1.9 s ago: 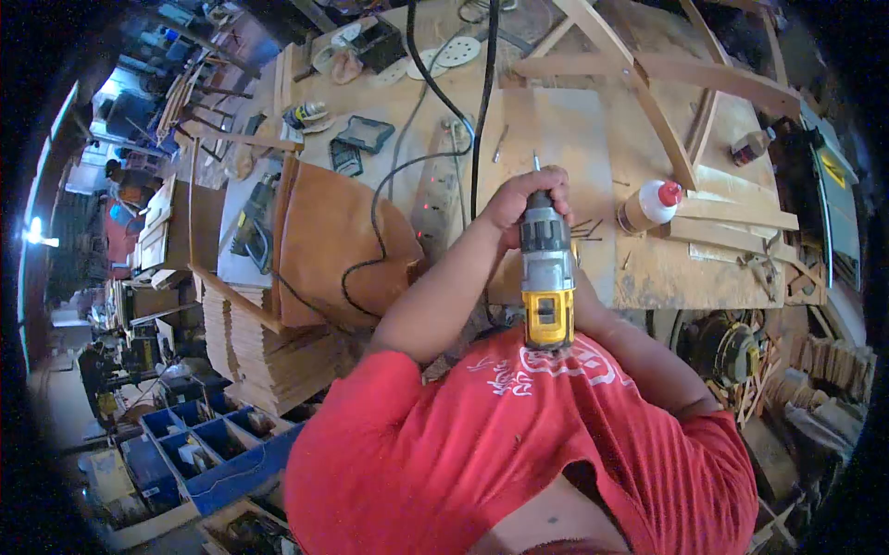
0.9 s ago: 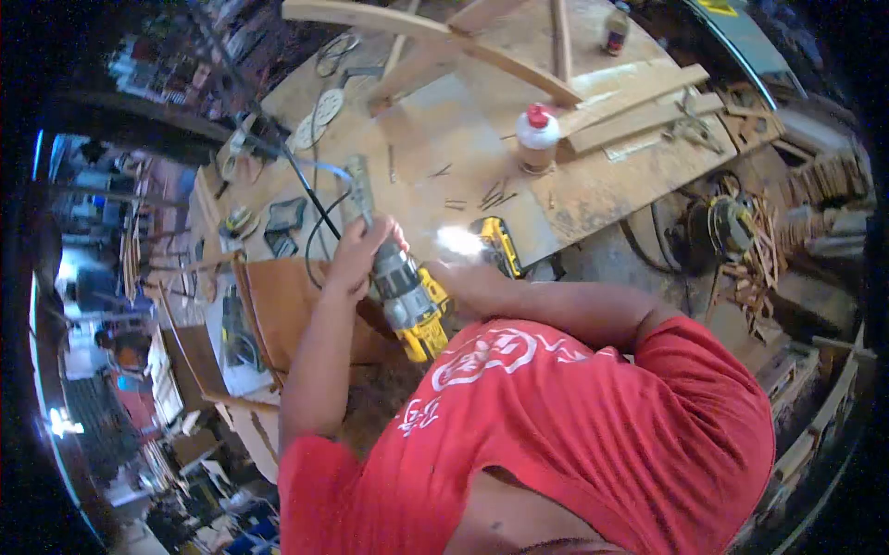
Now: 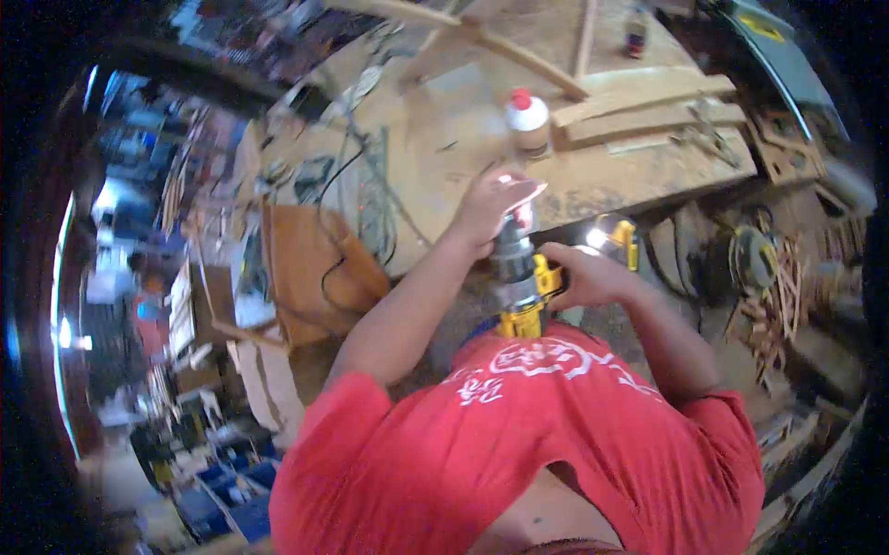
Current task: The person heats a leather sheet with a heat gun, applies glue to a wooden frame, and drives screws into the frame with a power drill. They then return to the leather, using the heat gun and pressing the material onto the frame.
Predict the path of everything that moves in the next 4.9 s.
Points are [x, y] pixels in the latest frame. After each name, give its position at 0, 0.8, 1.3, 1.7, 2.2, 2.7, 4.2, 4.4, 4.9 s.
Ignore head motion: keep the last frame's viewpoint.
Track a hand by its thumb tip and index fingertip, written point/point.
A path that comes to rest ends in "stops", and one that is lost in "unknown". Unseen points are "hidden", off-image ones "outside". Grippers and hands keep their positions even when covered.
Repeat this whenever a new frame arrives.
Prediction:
yellow and grey cordless drill: [520, 282] [525, 278] [519, 264] [510, 251] [528, 193] [490, 192] [471, 215] stops
left hand: [536, 185]/[532, 189] [516, 196]/[505, 177] [496, 169]/[499, 172] [412, 148]/[428, 157] [340, 205]/[324, 196] [331, 227]/[333, 218] [383, 86]/[391, 89] [387, 81]/[396, 83] [394, 94]/[404, 102]
right hand: [554, 309]/[541, 264] [551, 273]/[543, 252] [549, 263]/[530, 227] [552, 258]/[527, 222] [530, 204]/[514, 216] [475, 209]/[477, 204] [464, 218]/[456, 213] [462, 218]/[454, 214] [464, 225]/[456, 218]

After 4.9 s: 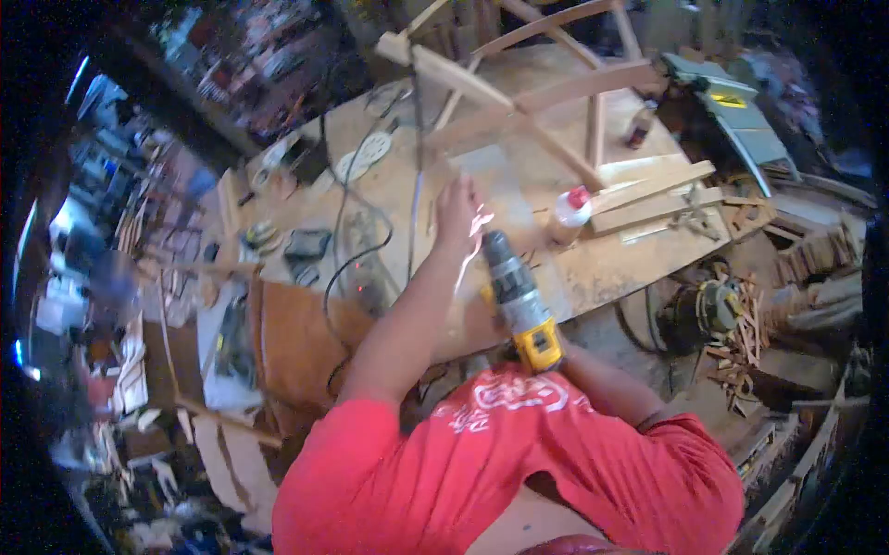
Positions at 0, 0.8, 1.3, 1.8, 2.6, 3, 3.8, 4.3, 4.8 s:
yellow and grey cordless drill: [522, 305] [523, 309] [523, 308] [525, 309] [531, 329] [533, 348] stops
long screwdriver bit with red band: [475, 200] [476, 185] [476, 184] [480, 183] [482, 197] [486, 208] stops
left hand: [464, 178]/[474, 188] [475, 188]/[488, 200] [476, 188]/[490, 200] [480, 189]/[492, 201] [480, 196]/[494, 211] [484, 213]/[498, 230] [484, 219]/[498, 236] stops
right hand: [516, 318]/[504, 310] [521, 305]/[507, 311] [522, 304]/[508, 309] [518, 308]/[509, 307] [512, 325]/[507, 322] [509, 338]/[505, 333] [508, 339]/[505, 331] [501, 347]/[507, 326] [504, 346]/[507, 326]

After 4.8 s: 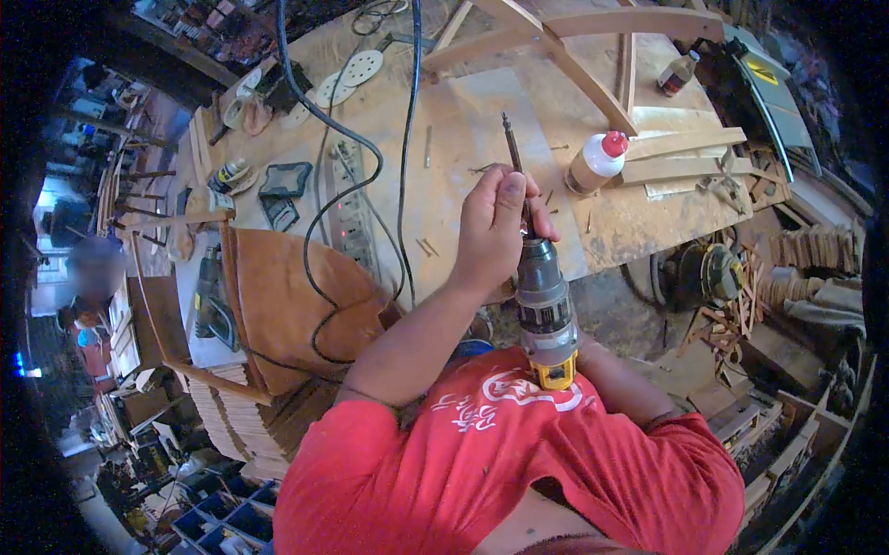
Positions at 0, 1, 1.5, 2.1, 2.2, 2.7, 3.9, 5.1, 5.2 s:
yellow and grey cordless drill: [547, 316] [541, 323] [540, 316] [545, 311] [545, 320] [565, 330] [625, 353] [658, 277] [674, 276]
long screwdriver bit with red band: [517, 162] [507, 178] [512, 172] [515, 168] [512, 169] [545, 152] [563, 125] [657, 110] [684, 111]
left hand: [517, 171]/[532, 195] [509, 189]/[524, 210] [505, 177]/[530, 185] [500, 209]/[514, 206] [550, 247]/[547, 232] [600, 307]/[581, 265] [665, 255]/[669, 290] [713, 165]/[706, 168] [730, 168]/[724, 171]
right hand: [515, 313]/[518, 288] [520, 305]/[517, 293] [538, 291]/[522, 289] [535, 292]/[524, 292] [538, 287]/[522, 292] [550, 274]/[530, 267] [601, 285]/[583, 292] [623, 272]/[622, 258] [631, 272]/[637, 254]

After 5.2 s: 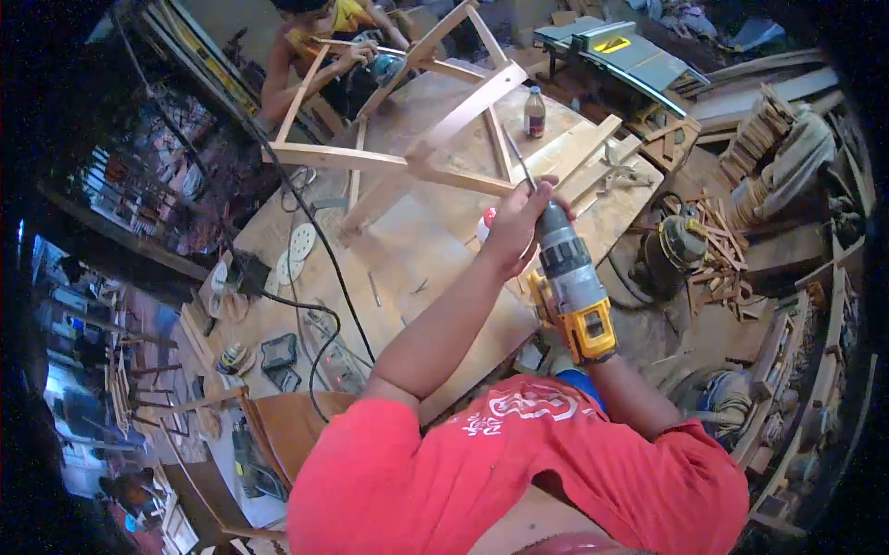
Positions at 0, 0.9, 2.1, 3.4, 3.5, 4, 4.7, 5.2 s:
yellow and grey cordless drill: [574, 284] [602, 267] [597, 294] [581, 268] [574, 261] [566, 247] [552, 243] [551, 237]
long screwdriver bit with red band: [520, 158] [492, 203] [533, 176] [543, 143] [538, 138] [533, 125] [529, 106] [528, 106]
dark wood screw: hidden hidden [507, 130] [524, 97] [517, 91] [514, 88] [494, 72] [504, 71]
left hand: [547, 183]/[556, 184] [390, 345]/[383, 346] [499, 133]/[519, 126] [519, 92]/[531, 98] [514, 90]/[526, 95] [512, 83]/[521, 91] [490, 66]/[489, 81] [512, 69]/[512, 82]
right hand: [549, 302]/[549, 286] [596, 241]/[579, 243] [604, 278]/[582, 280] [586, 273]/[568, 270] [585, 255]/[560, 263] [583, 240]/[552, 250] [549, 249]/[535, 249] [549, 244]/[529, 241]

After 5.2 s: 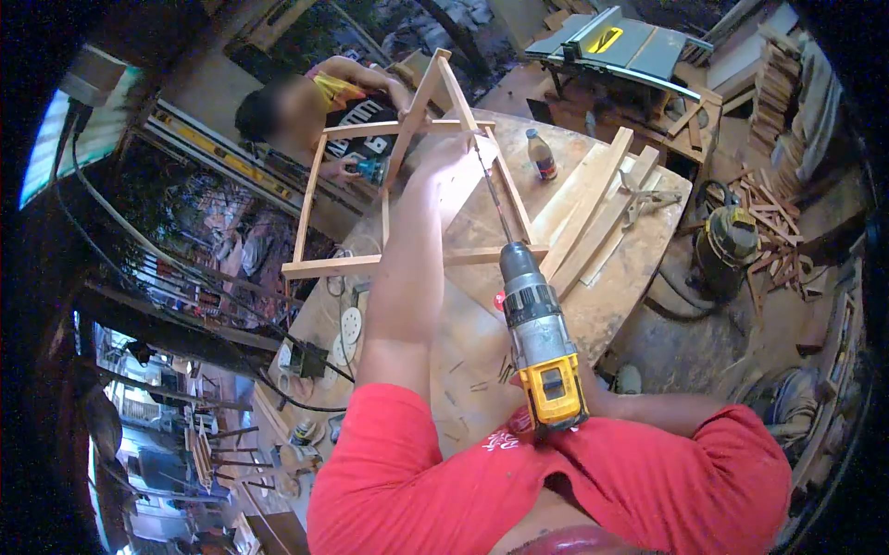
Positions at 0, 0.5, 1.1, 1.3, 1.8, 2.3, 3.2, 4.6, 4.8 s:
yellow and grey cordless drill: [540, 340] [533, 340] [532, 338] [534, 337] [546, 328] [544, 323] [540, 321] [628, 311] [625, 299]
long screwdriver bit with red band: [493, 197] [488, 201] [487, 199] [487, 199] [490, 194] [490, 192] [490, 190] [569, 215] [563, 213]
dark wood screw: [475, 143] [484, 140] [473, 145] [473, 146] [473, 145] [473, 148] [472, 149] [481, 162] [481, 162]
left hand: [482, 138]/[487, 151] [465, 129]/[476, 143] [458, 126]/[467, 137] [460, 126]/[467, 137] [459, 125]/[464, 135] [462, 128]/[464, 135] [468, 131]/[466, 135] [460, 203]/[446, 169] [454, 254]/[435, 225]
right hand: [537, 350]/[519, 346] [544, 324]/[517, 344] [542, 326]/[516, 345] [543, 328]/[521, 341] [550, 328]/[533, 332] [552, 309]/[529, 325] [546, 314]/[528, 316] [626, 320]/[615, 324] [624, 302]/[612, 309]

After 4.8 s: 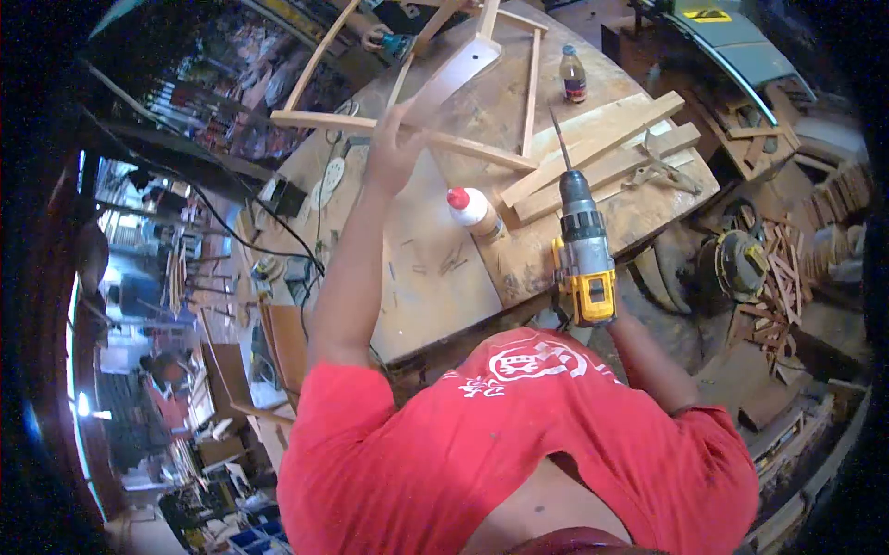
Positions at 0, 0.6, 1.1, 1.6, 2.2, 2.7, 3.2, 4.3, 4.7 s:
yellow and grey cordless drill: [586, 254] [591, 244] [588, 233] [551, 222] [546, 233] [544, 212] [539, 193] [530, 207] [576, 221]
long screwdriver bit with red band: [561, 139] [552, 135] [546, 132] [511, 136] [467, 143] [479, 134] [481, 127] [487, 122] [538, 126]
left hand: [419, 137]/[409, 104] [417, 183]/[413, 167] [412, 161]/[412, 145] [536, 144]/[532, 130] [523, 145]/[523, 153] [501, 181]/[487, 168] [541, 177]/[484, 162] [523, 168]/[493, 153] [540, 183]/[523, 151]
right hand: [584, 256]/[569, 256] [562, 263]/[566, 250] [558, 255]/[569, 254] [556, 226]/[541, 220] [575, 250]/[541, 219] [529, 151]/[524, 150] [524, 158]/[518, 161] [591, 226]/[553, 192] [556, 269]/[562, 258]

